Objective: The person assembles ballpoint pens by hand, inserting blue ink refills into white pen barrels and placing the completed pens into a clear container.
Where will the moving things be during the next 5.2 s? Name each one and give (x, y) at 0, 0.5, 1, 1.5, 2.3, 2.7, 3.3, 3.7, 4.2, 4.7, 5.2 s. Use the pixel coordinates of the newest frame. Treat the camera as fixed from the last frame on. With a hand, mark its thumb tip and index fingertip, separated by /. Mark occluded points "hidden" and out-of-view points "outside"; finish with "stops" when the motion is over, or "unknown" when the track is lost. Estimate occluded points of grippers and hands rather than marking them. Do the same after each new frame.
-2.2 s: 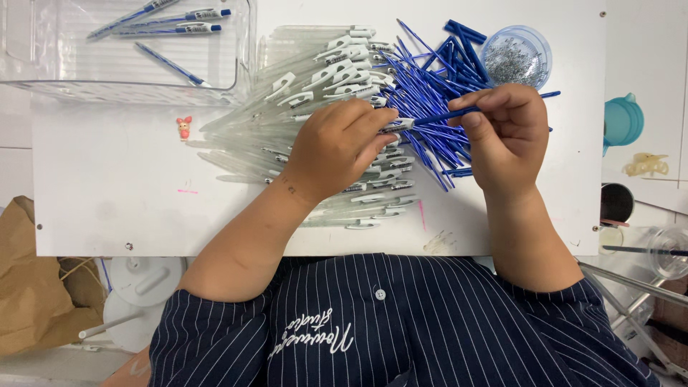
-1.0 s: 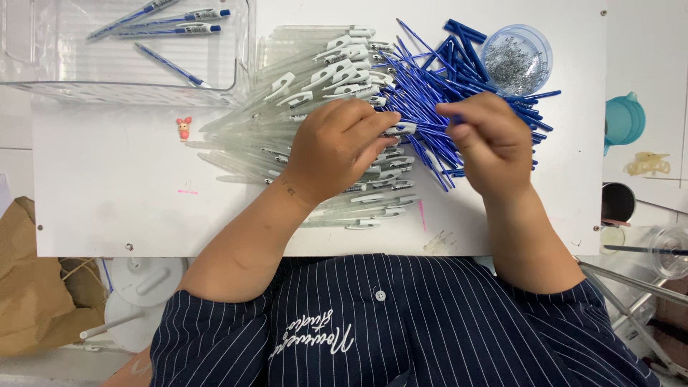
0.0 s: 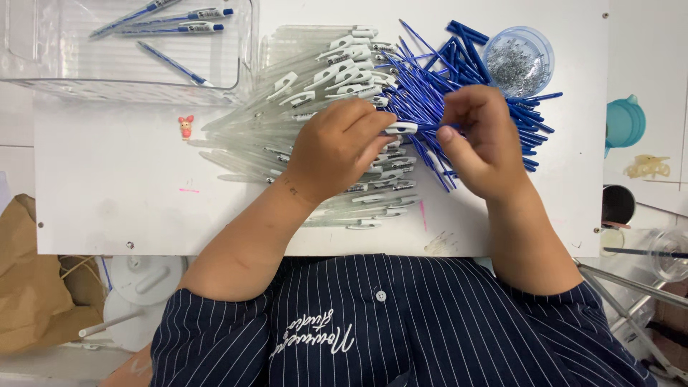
clear pen barrel with white clip: (382, 129) (380, 128) (387, 123) (395, 129) (394, 131) (343, 69) (247, 49) (173, 34) stops
dark blue pen plunger: (428, 128) (424, 127) (439, 122) hidden hidden hidden hidden (218, 34) stops
clear pen barrel with white clip: hidden hidden hidden hidden hidden hidden hidden (321, 76) (347, 94) (351, 99) (351, 102)
left hand: (387, 131)/(393, 117) (384, 130)/(391, 120) (393, 132)/(395, 99) (379, 130)/(388, 124) (380, 131)/(391, 126) (360, 90)/(351, 54) (249, 42)/(238, 10) (324, 90)/(323, 76) (358, 97)/(360, 90) (370, 104)/(369, 96) (367, 106)/(369, 98)
right hand: (445, 129)/(450, 99) (442, 115)/(436, 143) (436, 118)/(436, 116) (455, 110)/(439, 151) (452, 106)/(439, 150) (561, 81)/(531, 57) (542, 64)/(537, 58) (517, 68)/(525, 51) (530, 59)/(523, 48) (518, 60)/(527, 68) (529, 63)/(530, 42)

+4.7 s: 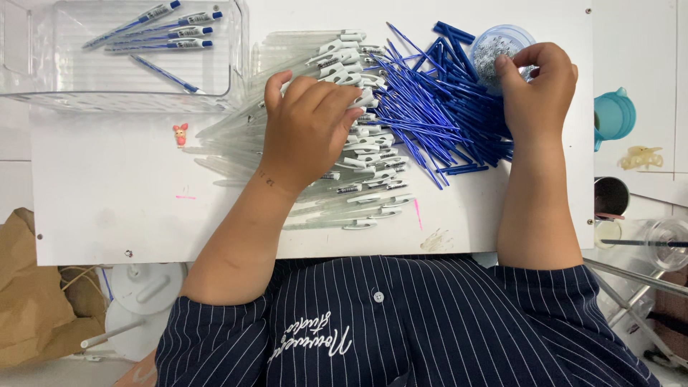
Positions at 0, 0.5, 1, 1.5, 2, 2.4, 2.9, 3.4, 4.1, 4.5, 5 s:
clear pen barrel with white clip: (340, 102) (340, 105) (344, 107) (344, 107) (343, 108) (344, 110) (344, 110) stops
left hand: (359, 107)/(357, 98) (356, 109)/(357, 100) (361, 113)/(359, 104) (360, 114)/(362, 103) (360, 114)/(362, 105) (359, 115)/(360, 108) (360, 117)/(362, 109) (358, 117)/(361, 110) (361, 119)/(361, 111) stops
right hand: (503, 58)/(512, 66) (514, 61)/(514, 41) (518, 69)/(511, 67) (523, 55)/(524, 54) (517, 68)/(513, 59) (531, 55)/(516, 57) (515, 69)/(518, 54) (513, 87)/(511, 83) (511, 106)/(516, 95) (515, 94)/(509, 95) (517, 77)/(519, 98)

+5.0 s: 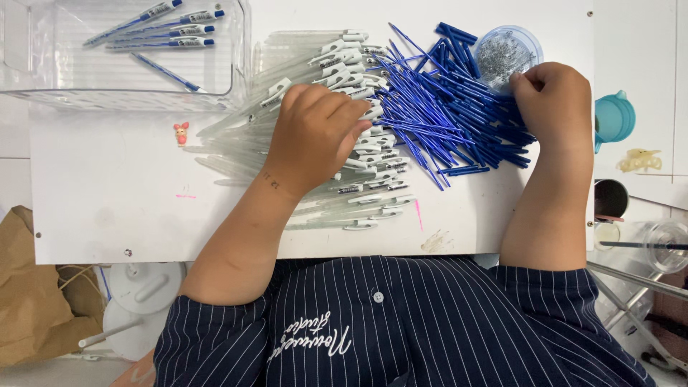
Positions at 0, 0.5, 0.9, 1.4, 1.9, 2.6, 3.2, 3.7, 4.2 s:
clear pen barrel with white clip: (347, 115) (348, 116) (355, 121) (365, 127) (365, 127) (358, 119) (352, 112) (356, 119) (337, 101)
thin blue ink refill: hidden hidden hidden hidden hidden (423, 108) (424, 99) (415, 110) (357, 87)
left hand: (366, 121)/(366, 112) (367, 122)/(367, 112) (373, 123)/(375, 117) (379, 125)/(386, 116) (380, 125)/(385, 115) (375, 116)/(377, 105) (361, 112)/(368, 102) (368, 118)/(373, 115) (337, 104)/(344, 88)
right hand: (517, 78)/(520, 99) (540, 61)/(533, 67) (485, 76)/(470, 73) (420, 121)/(409, 111) (412, 125)/(402, 116) (429, 107)/(430, 104) (462, 94)/(459, 95) (455, 99)/(447, 107) (479, 85)/(482, 70)

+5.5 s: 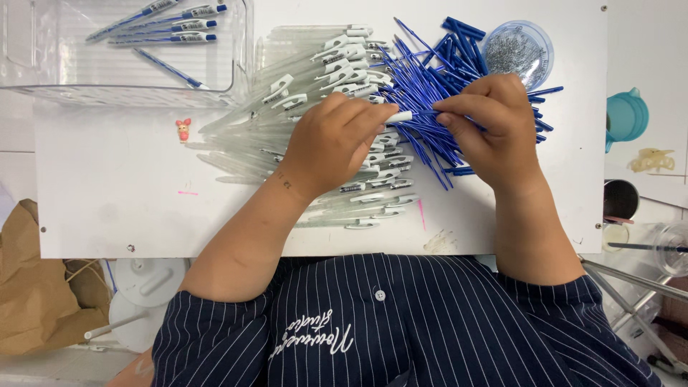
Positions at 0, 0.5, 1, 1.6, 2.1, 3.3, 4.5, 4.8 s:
clear pen barrel with white clip: (376, 121) (382, 128) (375, 122) (384, 132) (181, 41) (180, 65) stops
dark blue pen plunger: (428, 113) (430, 125) (425, 117) (428, 129) (235, 13) (223, 81) stops
clear pen barrel with white clip: hidden hidden hidden hidden hidden (339, 80) (352, 88) (363, 97)
left hand: (377, 121)/(396, 107) (383, 134)/(401, 103) (376, 131)/(383, 84) (383, 142)/(396, 106) (205, 54)/(209, 24) (339, 92)/(337, 86) (345, 96)/(344, 95) (358, 103)/(366, 93)
right hand: (440, 107)/(436, 102) (420, 125)/(425, 110) (431, 119)/(428, 116) (430, 115)/(424, 153) (527, 59)/(508, 62) (516, 62)/(513, 62) (531, 59)/(514, 58) (482, 74)/(473, 68)

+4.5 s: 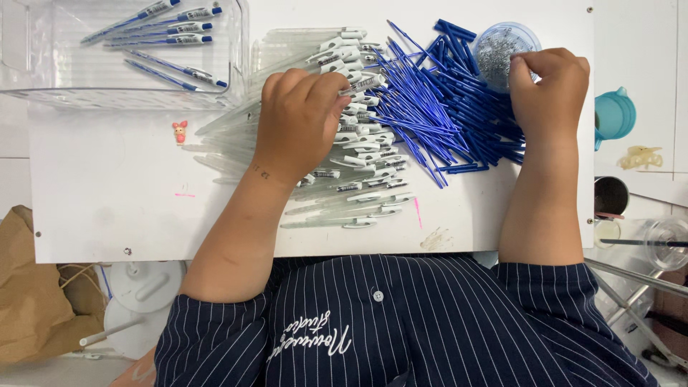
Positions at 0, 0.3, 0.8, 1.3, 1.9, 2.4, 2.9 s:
clear pen barrel with white clip: (348, 90) (359, 99) (374, 114) (354, 91) (357, 93) (360, 99) (370, 111)
thin blue ink refill: hidden hidden hidden (421, 105) (432, 82) (430, 85) (418, 109)
left hand: (342, 98)/(341, 97) (355, 105)/(362, 95) (369, 117)/(378, 110) (349, 98)/(354, 91) (348, 100)/(355, 92) (354, 106)/(361, 97) (370, 118)/(373, 112)
right hand: (522, 60)/(506, 60) (476, 75)/(467, 70) (421, 112)/(416, 117) (423, 114)/(430, 99) (474, 85)/(468, 84) (472, 83)/(466, 86) (439, 102)/(435, 107)

